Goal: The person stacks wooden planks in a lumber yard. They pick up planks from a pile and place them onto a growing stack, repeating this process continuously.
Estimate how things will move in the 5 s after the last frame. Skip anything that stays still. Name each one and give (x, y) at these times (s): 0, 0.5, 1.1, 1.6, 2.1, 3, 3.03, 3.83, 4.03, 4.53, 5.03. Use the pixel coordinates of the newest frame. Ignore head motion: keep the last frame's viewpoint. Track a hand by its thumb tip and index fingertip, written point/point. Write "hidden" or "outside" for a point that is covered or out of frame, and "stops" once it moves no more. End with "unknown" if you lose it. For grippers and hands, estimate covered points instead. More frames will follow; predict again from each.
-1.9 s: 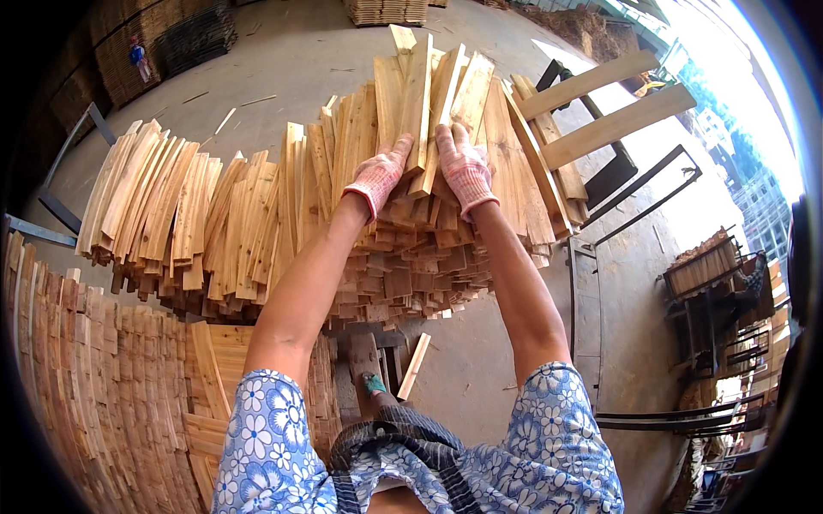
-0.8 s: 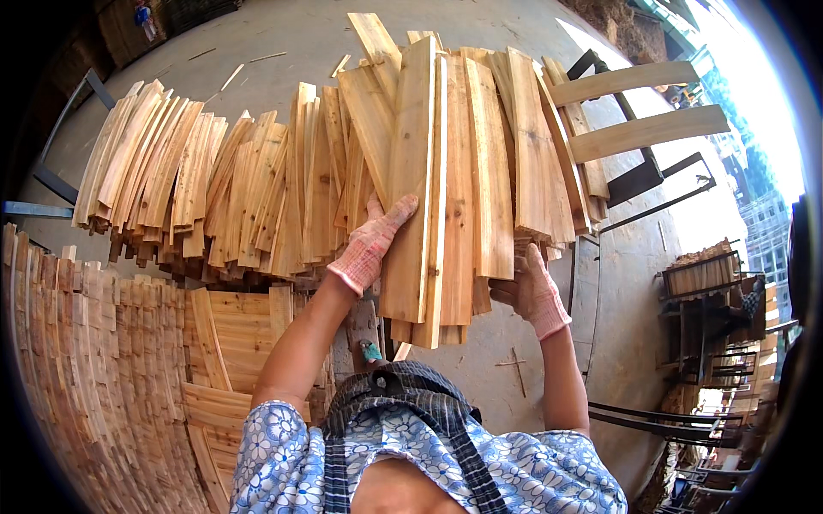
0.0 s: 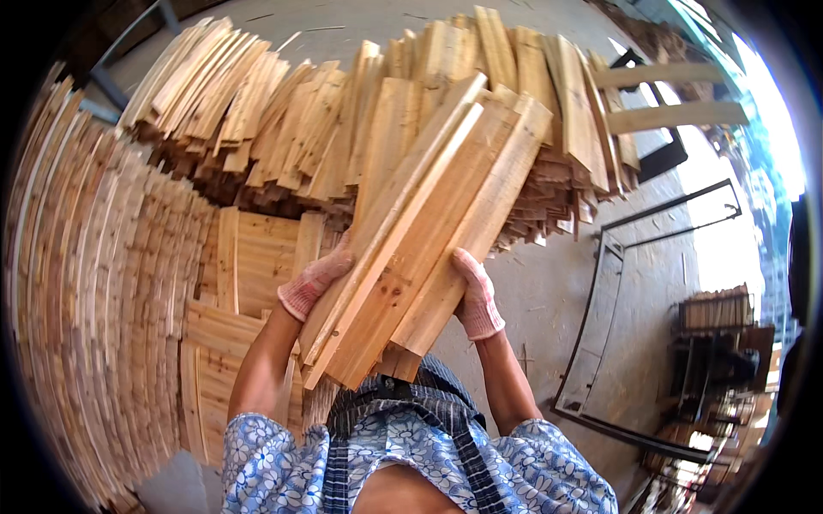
bundle of wooden planks: (424, 231) (286, 359) (255, 393) (255, 393) (243, 395) (240, 397) (240, 396) (260, 393) (258, 406) (252, 400) (265, 383)
narrow wooden plank: hidden hidden (242, 405) (238, 420) (257, 349) (271, 285) (271, 285) (259, 335) (259, 393) hidden hidden
pale wooden plank: hidden hidden hidden hidden hidden hidden hidden hidden hidden (269, 377) (283, 248)
left hand: (345, 257)/(351, 239) (268, 406)/(282, 388) (261, 429)/(246, 442) (286, 441)/(260, 445) (293, 368)/(271, 373) (280, 382)/(257, 381) (280, 383)/(257, 382) (280, 427)/(255, 444) (273, 436)/(253, 446) (295, 431)/(270, 437) (296, 427)/(279, 434)
right hand: (459, 251)/(444, 245) (296, 359)/(300, 347) (268, 398)/(267, 381) (286, 304)/(293, 287) (287, 312)/(292, 295) (258, 293)/(251, 272) (258, 293)/(250, 272) (232, 326)/(222, 299) (242, 395)/(231, 359) (272, 382)/(257, 339) (269, 252)/(265, 230)

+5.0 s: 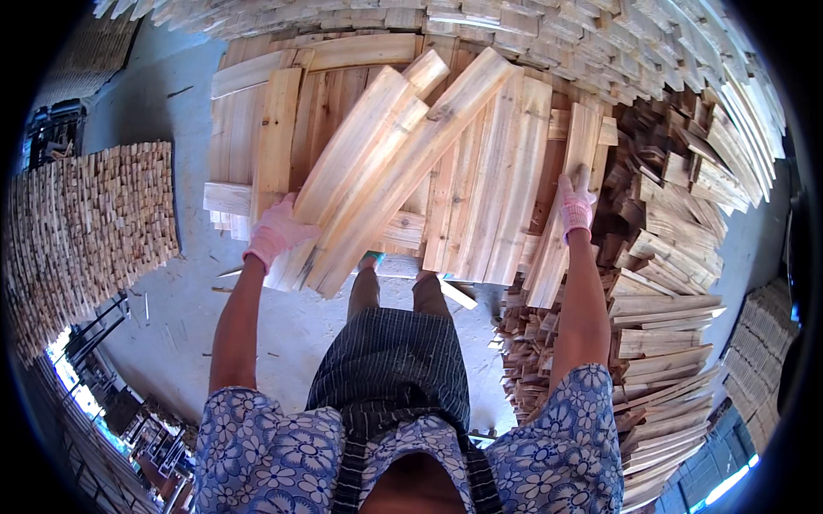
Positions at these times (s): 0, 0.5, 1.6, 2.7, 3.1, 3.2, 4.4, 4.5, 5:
bundle of wooden planks: (373, 167) (395, 156) (423, 143) (430, 152) (430, 152) (430, 152) (448, 121) (451, 125) (352, 237)
pale wooden plank: (566, 206) (555, 198) (576, 203) (579, 217) (599, 208) (601, 204) (593, 204) (595, 199) (602, 203)
knotty wooden plank: hidden hidden hidden (520, 221) (579, 214) (584, 203) (576, 201) stops
left hand: (315, 229)/(296, 192) (360, 238)/(325, 203) (380, 226)/(363, 189) (520, 259)/(507, 204) (590, 234)/(566, 185) (591, 236)/(574, 191) (426, 180)/(387, 127) (431, 177)/(397, 121) (374, 269)/(363, 240)
right hand: (560, 180)/(584, 170) (453, 202)/(485, 169) (568, 189)/(585, 175) (587, 203)/(601, 200) (605, 196)/(619, 191) (606, 196)/(620, 190) (595, 184)/(619, 185) (593, 180)/(619, 184) (600, 151)/(625, 158)

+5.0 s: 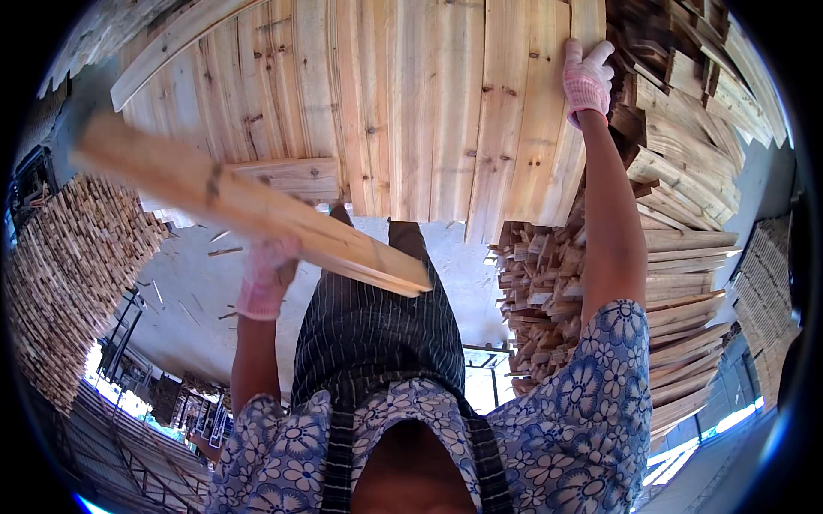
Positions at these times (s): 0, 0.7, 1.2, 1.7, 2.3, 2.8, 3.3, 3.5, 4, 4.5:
bundle of wooden planks: (257, 212) (401, 234) (369, 260) outside outside outside stops
small bunch of wooden planks: hidden hidden hidden hidden hidden (736, 101) (735, 126) (688, 176) (543, 235) (253, 205)
left hand: (290, 239)/(280, 205) (380, 238)/(388, 220) (375, 261)/(393, 236) (285, 66)/(270, 49) (193, 49)/(200, 7) outside (462, 5)/outside outside (545, 221)/(547, 214) (308, 200)/(311, 142)
right hand: (568, 39)/(607, 48) (584, 50)/(589, 33) (438, 238)/(422, 176) (477, 21)/outside (450, 11)/outside (708, 82)/(713, 105) (718, 123)/(701, 116) (654, 208)/(640, 188) (580, 232)/(590, 219) (335, 166)/(400, 104)

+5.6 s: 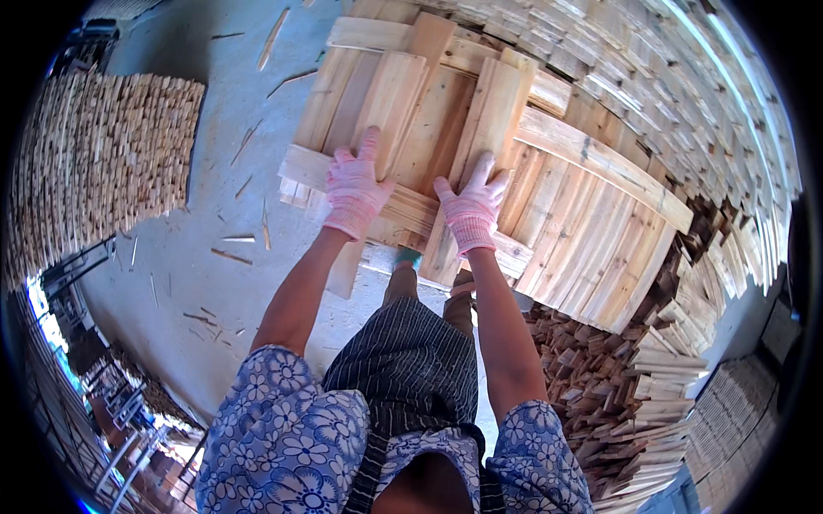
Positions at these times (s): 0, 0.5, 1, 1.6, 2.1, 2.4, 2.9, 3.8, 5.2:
small bunch of wooden planks: (383, 135) (411, 141) (470, 173) stops
pair of wooden planks: (478, 161) (497, 170) (497, 170) (497, 170) (497, 170) (497, 170) (497, 170) (497, 170) (483, 140)
bunch of narrow wooden planks: hidden hidden (660, 468) (618, 470) (623, 413) (576, 286) (566, 286) (565, 291) (586, 282)
left hand: (391, 176)/(372, 125) (400, 125)/(391, 78) (626, 454)/(641, 440) (604, 476)/(601, 451) (556, 445)/(588, 398) (495, 305)/(486, 250) (480, 252)/(504, 222) (483, 243)/(504, 203) (447, 116)/(447, 114)
right hand: (441, 184)/(493, 156) (552, 373)/(573, 366) (634, 460)/(629, 477) (593, 477)/(595, 480) (613, 415)/(622, 405) (574, 347)/(599, 314) (594, 327)/(595, 293) (587, 316)/(589, 287) (453, 158)/(507, 126)

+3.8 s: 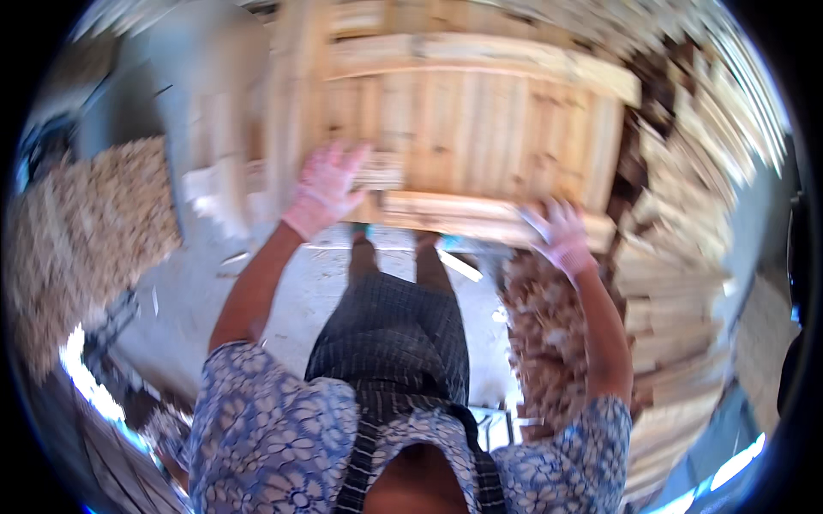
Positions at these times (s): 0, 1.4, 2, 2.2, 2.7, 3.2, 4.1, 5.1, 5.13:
pair of wooden planks: (298, 103) (322, 94) (307, 101) stops
bunch of narrow wooden planks: (495, 218) (537, 217) stops
bunch of wide wooden planks: hidden hidden (636, 453) (636, 453) (635, 456) (632, 452) (579, 419) (217, 124) (201, 134)
left hand: (356, 189)/(359, 142) (300, 87)/(313, 84) (388, 253)/(406, 227) (488, 364)/(516, 353) (589, 449)/(603, 470) (594, 438)/(609, 460) (550, 435)/(566, 399) (238, 211)/(214, 181) (220, 209)/(195, 182)
right hand: (536, 242)/(521, 206) (300, 122)/(338, 70) (507, 378)/(543, 382) (547, 478)/(568, 503) (564, 477)/(589, 483) (577, 475)/(590, 479) (556, 465)/(560, 450) (383, 155)/(415, 155) (382, 155)/(417, 158)

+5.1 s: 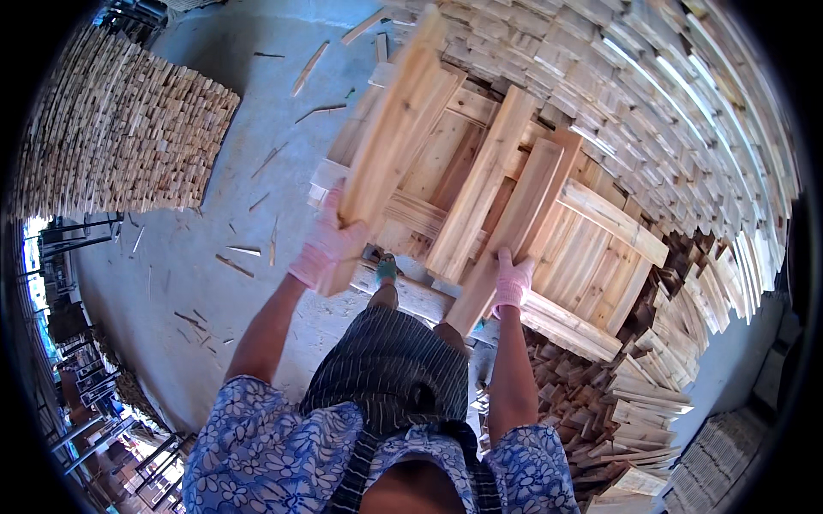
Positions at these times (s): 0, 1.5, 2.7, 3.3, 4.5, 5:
pair of wooden planks: (482, 182) (451, 170) (492, 195) (487, 189) hidden hidden
bunch of wide wooden planks: (388, 148) (341, 126) (331, 117) (332, 114) (349, 130) (337, 118)
reddish wooden plank: (517, 229) (526, 221) (526, 221) (526, 221) (508, 206) (474, 192)
left hand: (362, 222)/(341, 181) (368, 124)/(349, 109) (378, 141)/(358, 120) (370, 112)/(358, 102) (355, 108)/(335, 106) (340, 98)/(333, 92)
right hand: (503, 248)/(516, 258) (426, 176)/(467, 165) (471, 183)/(503, 177) (471, 176)/(500, 173) (502, 191)/(546, 185) (452, 167)/(480, 158)

